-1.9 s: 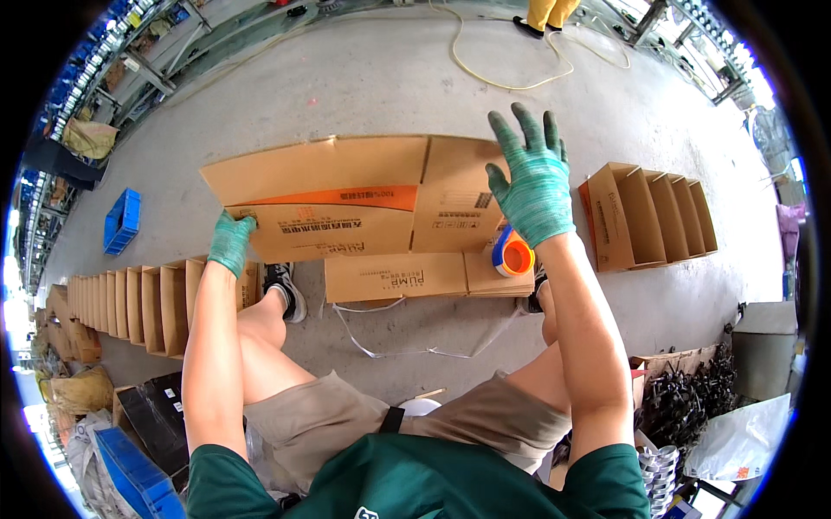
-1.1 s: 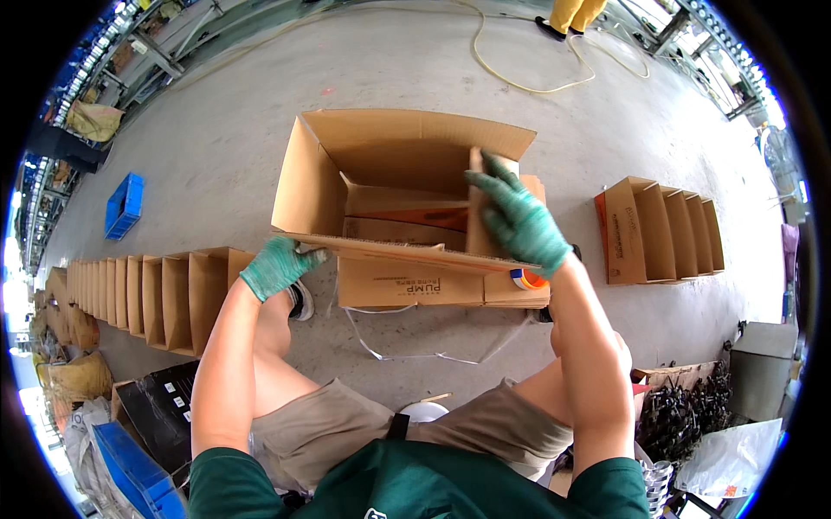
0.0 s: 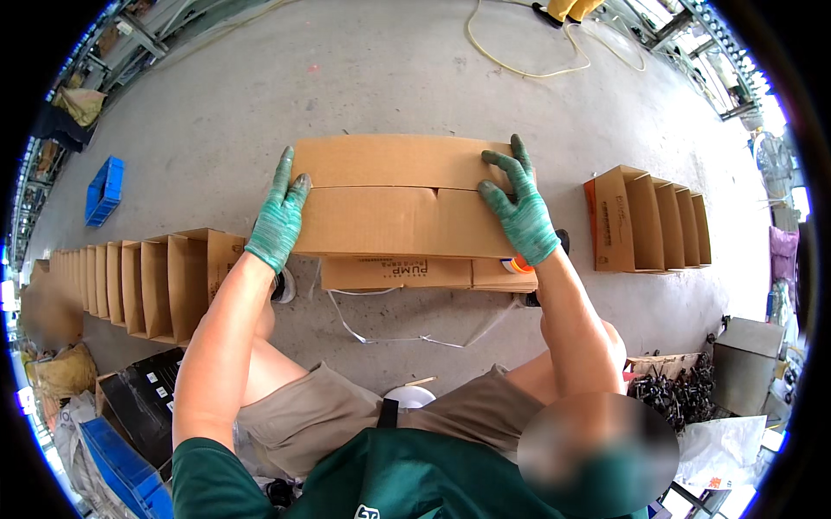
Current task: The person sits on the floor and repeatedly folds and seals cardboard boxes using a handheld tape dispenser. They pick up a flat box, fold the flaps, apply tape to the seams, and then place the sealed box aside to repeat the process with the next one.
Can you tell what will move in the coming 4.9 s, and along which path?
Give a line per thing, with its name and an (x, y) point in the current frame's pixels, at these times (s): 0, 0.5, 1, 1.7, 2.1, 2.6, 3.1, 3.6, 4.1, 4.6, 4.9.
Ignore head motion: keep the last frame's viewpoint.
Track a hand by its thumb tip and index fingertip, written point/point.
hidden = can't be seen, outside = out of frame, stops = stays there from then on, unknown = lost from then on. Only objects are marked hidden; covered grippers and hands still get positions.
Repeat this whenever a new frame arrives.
brown cardboard box with orange stripe: (405, 195) (404, 198) (408, 196) (395, 200) (395, 200) (395, 200) (395, 200) (385, 206) (408, 197) stops
blue and orange tape dispenser: (517, 265) (522, 239) (539, 132) (456, 176) (453, 176) (451, 177) (429, 177) (427, 179) (623, 203) (538, 206) (529, 195)
left hand: (308, 177)/(292, 151) (309, 178)/(294, 151) (315, 182)/(305, 144) (359, 162)/(380, 180) (370, 155)/(413, 182) (384, 166)/(401, 171) (267, 184)/(277, 188) (307, 168)/(308, 141) (321, 174)/(316, 148) (333, 178)/(317, 146) (343, 184)/(318, 146)
right hand: (484, 190)/(486, 155) (520, 236)/(518, 215) (560, 152)/(549, 115) (489, 178)/(490, 175) (481, 181)/(482, 174) (478, 182)/(481, 174) (445, 181)/(464, 173) (442, 184)/(460, 178) (629, 203)/(631, 193) (540, 221)/(536, 201) (515, 244)/(521, 237)

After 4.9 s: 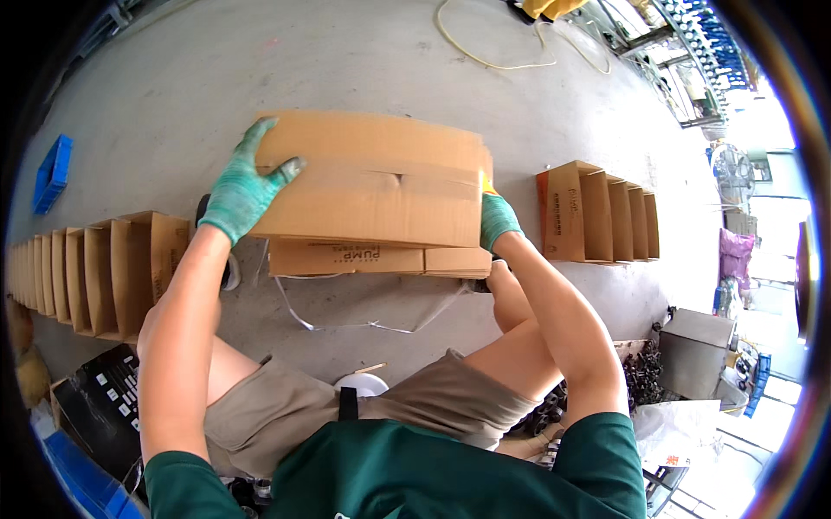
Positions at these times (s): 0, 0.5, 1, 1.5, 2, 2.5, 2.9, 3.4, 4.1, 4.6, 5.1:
brown cardboard box with orange stripe: (370, 178) (351, 182) (373, 182) (441, 127) (562, 152) (547, 200) (571, 205) stops
brown cardboard box with orange stripe: (379, 258) (379, 258) (379, 258) (379, 258) (379, 258) (379, 258) (379, 258) (379, 258) (374, 201) (332, 156) (341, 162)
blue and orange tape dispenser: (486, 183) (478, 190) (470, 198) (462, 205) (462, 205) (462, 205) (462, 205) (460, 199) (462, 196) (474, 222) (471, 249)
left hand: (298, 164)/(274, 123) (283, 153)/(268, 118) (265, 151)/(264, 151) (168, 159)/(193, 105) (272, 121)/(263, 81) (302, 173)/(301, 131) (299, 192)/(300, 157) (258, 200)/(254, 183) (280, 189)/(279, 180) (191, 162)/(190, 143) (204, 167)/(203, 141)
right hand: (469, 231)/(475, 224) (397, 125)/(395, 98) (481, 145)/(474, 135) (562, 139)/(504, 141) (588, 224)/(585, 222) (533, 235)/(534, 207) (562, 227)/(570, 224) (484, 209)/(482, 185) (452, 225)/(445, 216) (450, 221)/(455, 215) (461, 157)/(463, 119)

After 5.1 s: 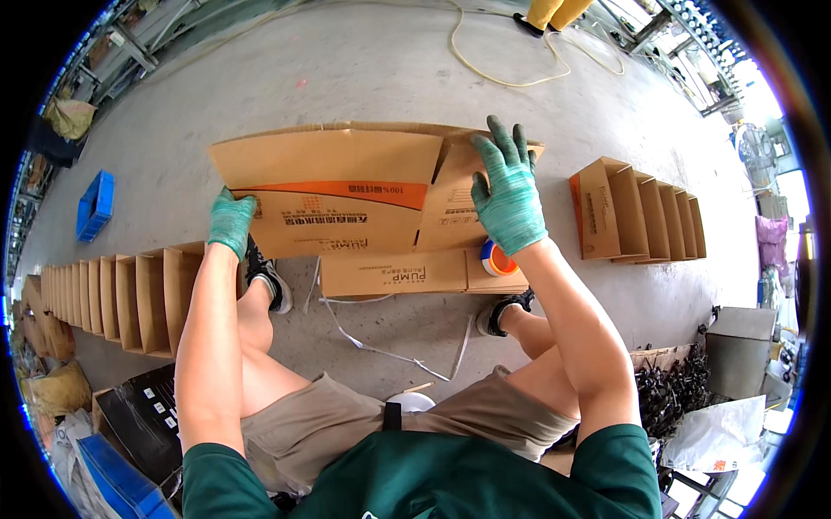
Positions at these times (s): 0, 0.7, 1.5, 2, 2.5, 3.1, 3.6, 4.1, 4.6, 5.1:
brown cardboard box with orange stripe: (377, 191) (401, 194) (398, 202) stops
blue and orange tape dispenser: (499, 257) (499, 257) (499, 257) (497, 254) (520, 151) (439, 184) (432, 184) (392, 190) (387, 193) (567, 196)
left hand: (252, 201)/(249, 178) (300, 226)/(307, 195) (301, 186)/(284, 158) (304, 191)/(292, 157) (303, 194)/(302, 163) (336, 174)/(333, 164) (398, 179)/(414, 190) (270, 195)/(276, 205) (291, 193)/(286, 179) (309, 187)/(315, 164)
right hand: (483, 177)/(479, 141) (484, 192)/(465, 178) (483, 193)/(471, 171) (501, 232)/(498, 214) (540, 158)/(533, 133) (472, 171)/(474, 181) (471, 177)/(476, 183) (425, 188)/(444, 183) (415, 188)/(437, 183) (580, 197)/(586, 192)

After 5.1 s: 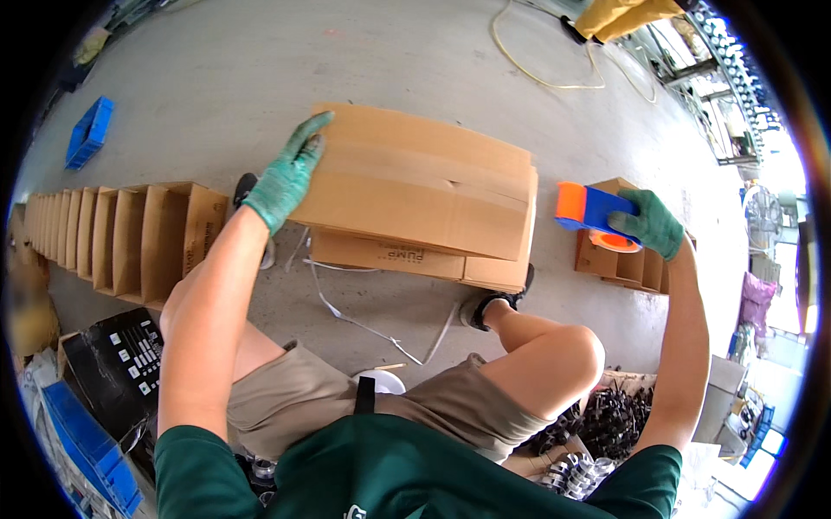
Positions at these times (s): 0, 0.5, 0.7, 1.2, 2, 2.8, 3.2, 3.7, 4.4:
brown cardboard box with orange stripe: (413, 182) (424, 180) (424, 179) (417, 179) (420, 184) (523, 132) (596, 229) (606, 241) (606, 241)
brown cardboard box with orange stripe: (415, 259) (415, 259) (415, 259) (415, 259) (415, 259) (415, 259) (415, 259) (419, 204) (413, 197)
blue and orange tape dispenser: (599, 215) (558, 212) (533, 230) hidden hidden (565, 243) (565, 243) (522, 210) (520, 206)
left hand: (323, 140)/(335, 116) (332, 144)/(330, 113) (335, 145)/(331, 113) (345, 150)/(333, 116) (305, 126)/(310, 131) (323, 86)/(335, 47) (347, 117)/(347, 87) (319, 194)/(317, 175) (313, 167)/(313, 154)
right hand: (604, 218)/(609, 213) (552, 214)/(547, 189) (539, 239)/(534, 220) (510, 228)/(506, 213) (535, 161)/(507, 158) (601, 236)/(606, 216) (614, 274)/(611, 277) (499, 241)/(501, 208) (500, 229)/(498, 218)

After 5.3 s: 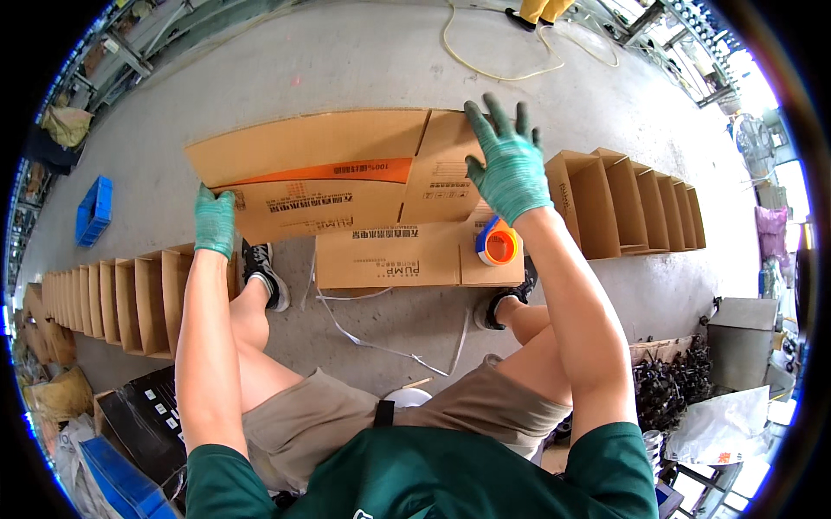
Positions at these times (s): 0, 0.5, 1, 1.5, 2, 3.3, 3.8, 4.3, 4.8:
brown cardboard box with orange stripe: (351, 175) (364, 174) (394, 183) (382, 201) (383, 201) (371, 206) stops
blue and orange tape dispenser: (497, 243) (497, 243) (497, 243) (497, 243) (497, 243) (439, 179) (430, 179) (390, 180) (389, 179)
left hand: (228, 195)/(225, 175) (277, 215)/(261, 172) (303, 193)/(290, 185) (298, 187)/(277, 156) (294, 190)/(277, 165) (352, 178)/(375, 196) (373, 176)/(382, 188) (261, 200)/(270, 207) (303, 188)/(305, 164)
right hand: (476, 158)/(470, 106) (477, 165)/(456, 149) (501, 148)/(494, 136) (471, 185)/(454, 156) (494, 198)/(496, 177) (452, 160)/(464, 176) (443, 172)/(457, 178) (393, 183)/(417, 172) (393, 180)/(419, 174)

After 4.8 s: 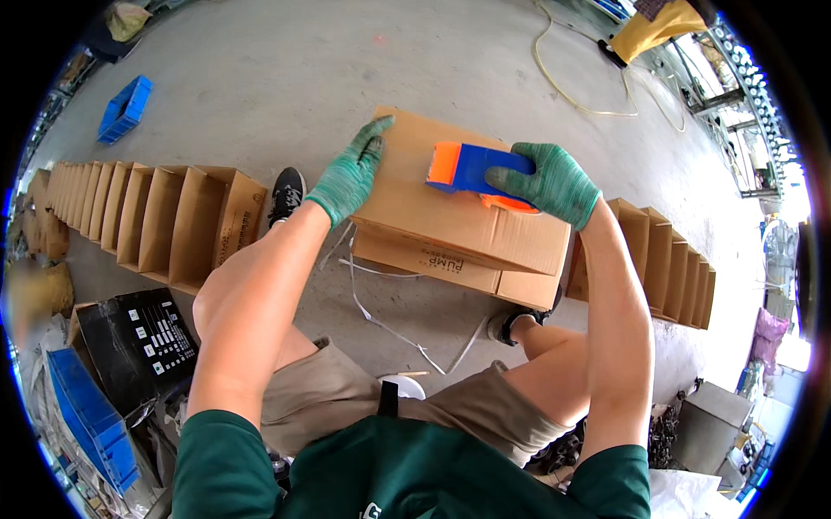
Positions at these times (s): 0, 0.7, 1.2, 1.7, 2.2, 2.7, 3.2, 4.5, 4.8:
brown cardboard box with orange stripe: (454, 195) (468, 190) (469, 193) (467, 191) (461, 191) (455, 190) (492, 171) (412, 71) (476, 65)
blue and orange tape dispenser: (482, 175) (598, 240) (572, 228) (561, 235) (550, 242) (540, 249) stops
left hand: (378, 149)/(387, 125) (386, 149)/(381, 119) (391, 157)/(381, 119) (399, 157)/(387, 118) (377, 151)/(364, 123) (335, 132)/(339, 139) (267, 105)/(300, 95) (346, 78)/(364, 78) (356, 85)/(368, 89)
right hand: (489, 178)/(508, 180) (603, 239)/(608, 226) (571, 238)/(568, 227) (541, 249)/(541, 240) (432, 156)/(451, 118) (590, 166)/(552, 158) (642, 204)/(603, 182) (592, 263)/(616, 254) (610, 276)/(615, 270)

